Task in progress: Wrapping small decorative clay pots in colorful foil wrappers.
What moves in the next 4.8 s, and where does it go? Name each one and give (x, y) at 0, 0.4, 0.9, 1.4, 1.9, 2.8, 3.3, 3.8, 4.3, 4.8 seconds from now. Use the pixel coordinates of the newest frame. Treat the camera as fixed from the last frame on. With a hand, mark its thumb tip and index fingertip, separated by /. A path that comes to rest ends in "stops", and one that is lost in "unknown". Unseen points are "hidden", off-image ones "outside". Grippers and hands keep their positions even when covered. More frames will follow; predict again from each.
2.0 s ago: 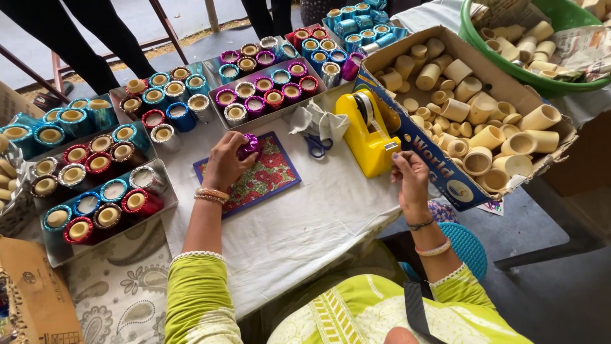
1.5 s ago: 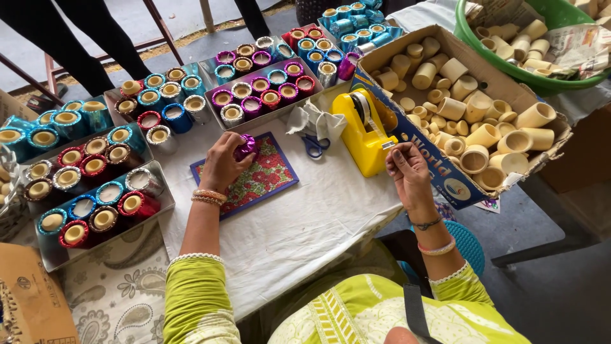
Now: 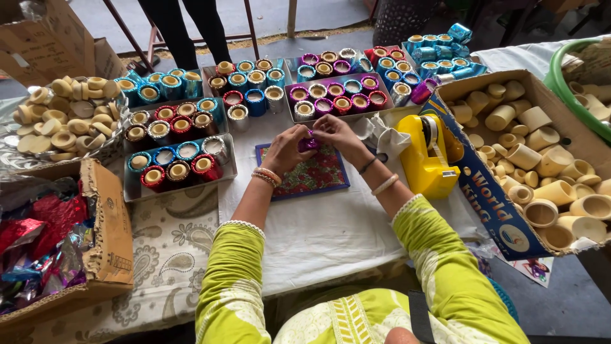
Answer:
piece of clear tape: hidden hidden hidden hidden (443, 152) (443, 194) (327, 139) (309, 133) hidden hidden
right hand: (314, 132)/(314, 127) (340, 149)/(345, 147) (373, 169)/(368, 167) (442, 163)/(449, 164) (450, 164)/(453, 162) (435, 197)/(438, 193) (330, 144)/(332, 143) (308, 134)/(312, 132) (313, 133)/(316, 120) (320, 123)/(315, 125)

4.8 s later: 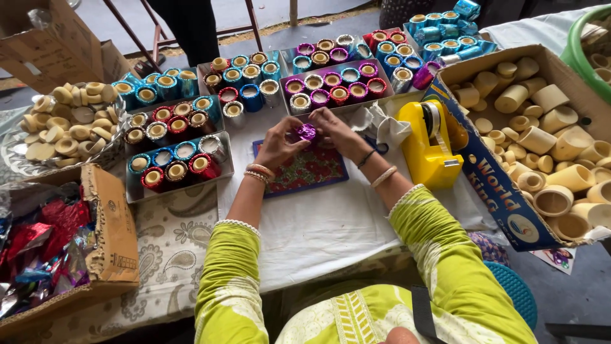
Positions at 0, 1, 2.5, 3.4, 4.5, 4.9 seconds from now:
left hand: (309, 144)/(302, 124) (302, 138)/(295, 116) (300, 138)/(297, 135) (301, 147)/(300, 136) (305, 146)/(305, 137) (305, 146)/(306, 137)
right hand: (317, 115)/(312, 118) (304, 139)/(304, 112) (307, 149)/(306, 137) (311, 149)/(301, 137) (310, 149)/(309, 135) (310, 149)/(307, 134)

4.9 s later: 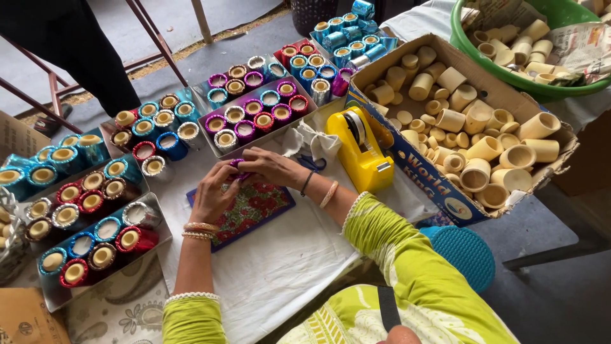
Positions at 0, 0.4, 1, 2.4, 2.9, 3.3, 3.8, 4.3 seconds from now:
right hand: (245, 182)/(236, 169) (245, 182)/(236, 164) (252, 183)/(244, 162) (248, 177)/(244, 173) (249, 168)/(243, 164) (247, 174)/(238, 169) stops

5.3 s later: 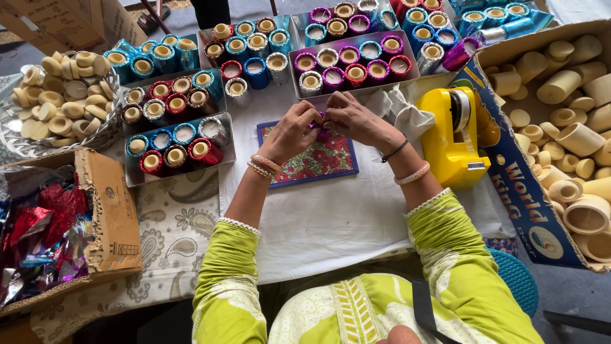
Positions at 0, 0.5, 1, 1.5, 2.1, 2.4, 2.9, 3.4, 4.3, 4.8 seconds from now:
left hand: (318, 130)/(319, 120) (316, 129)/(316, 126) (317, 132)/(318, 121) (319, 130)/(321, 120) (325, 125)/(318, 107) (323, 125)/(325, 122) (322, 134)/(326, 128) (327, 139)/(328, 132) (323, 124)/(325, 121) (322, 124)/(324, 118)
right hand: (327, 128)/(325, 122) (328, 130)/(324, 124) (326, 124)/(327, 116) (328, 129)/(327, 122) (323, 117)/(330, 110) (330, 113)/(334, 105) (338, 132)/(333, 123) (336, 135)/(333, 128) (332, 138)/(330, 125) (330, 139)/(329, 125)

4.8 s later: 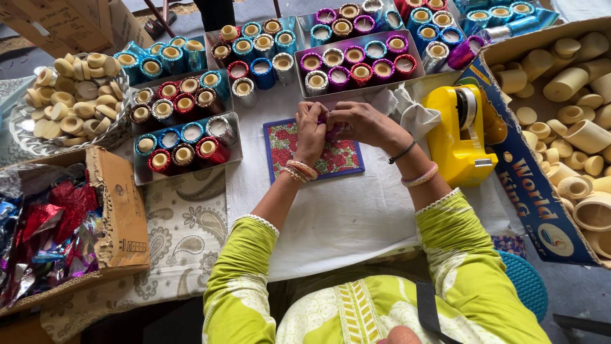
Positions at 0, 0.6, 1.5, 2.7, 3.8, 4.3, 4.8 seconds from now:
left hand: (323, 124)/(325, 118) (316, 118)/(321, 117) (333, 134)/(330, 120) (333, 135)/(331, 127) (333, 137)/(329, 122) (327, 130)/(330, 116) (329, 133)/(325, 119)
right hand: (332, 139)/(331, 124) (338, 134)/(333, 126) (339, 133)/(335, 122) (339, 133)/(336, 128) (335, 135)/(335, 123) (482, 149)/(478, 146) (476, 150)/(483, 149)

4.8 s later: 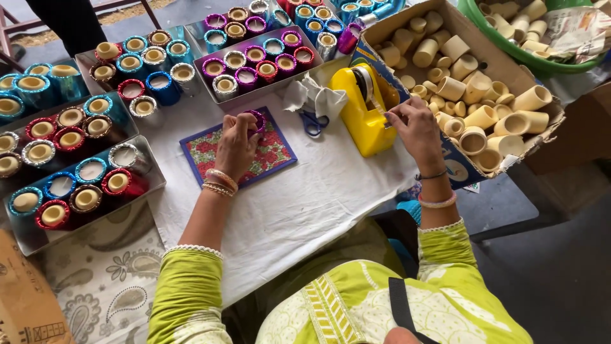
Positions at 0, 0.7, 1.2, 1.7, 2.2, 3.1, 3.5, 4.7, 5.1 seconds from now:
piece of clear tape: (381, 110) (385, 105) (403, 122) (372, 156) (258, 118) hidden hidden hidden hidden
right hand: (387, 113)/(391, 112) (393, 116)/(393, 111) (398, 126)/(399, 125) (371, 156)/(371, 152) (260, 120)/(258, 120) (259, 123)/(260, 119) (258, 123)/(256, 116) (267, 127)/(259, 118) (254, 102)/(246, 98)

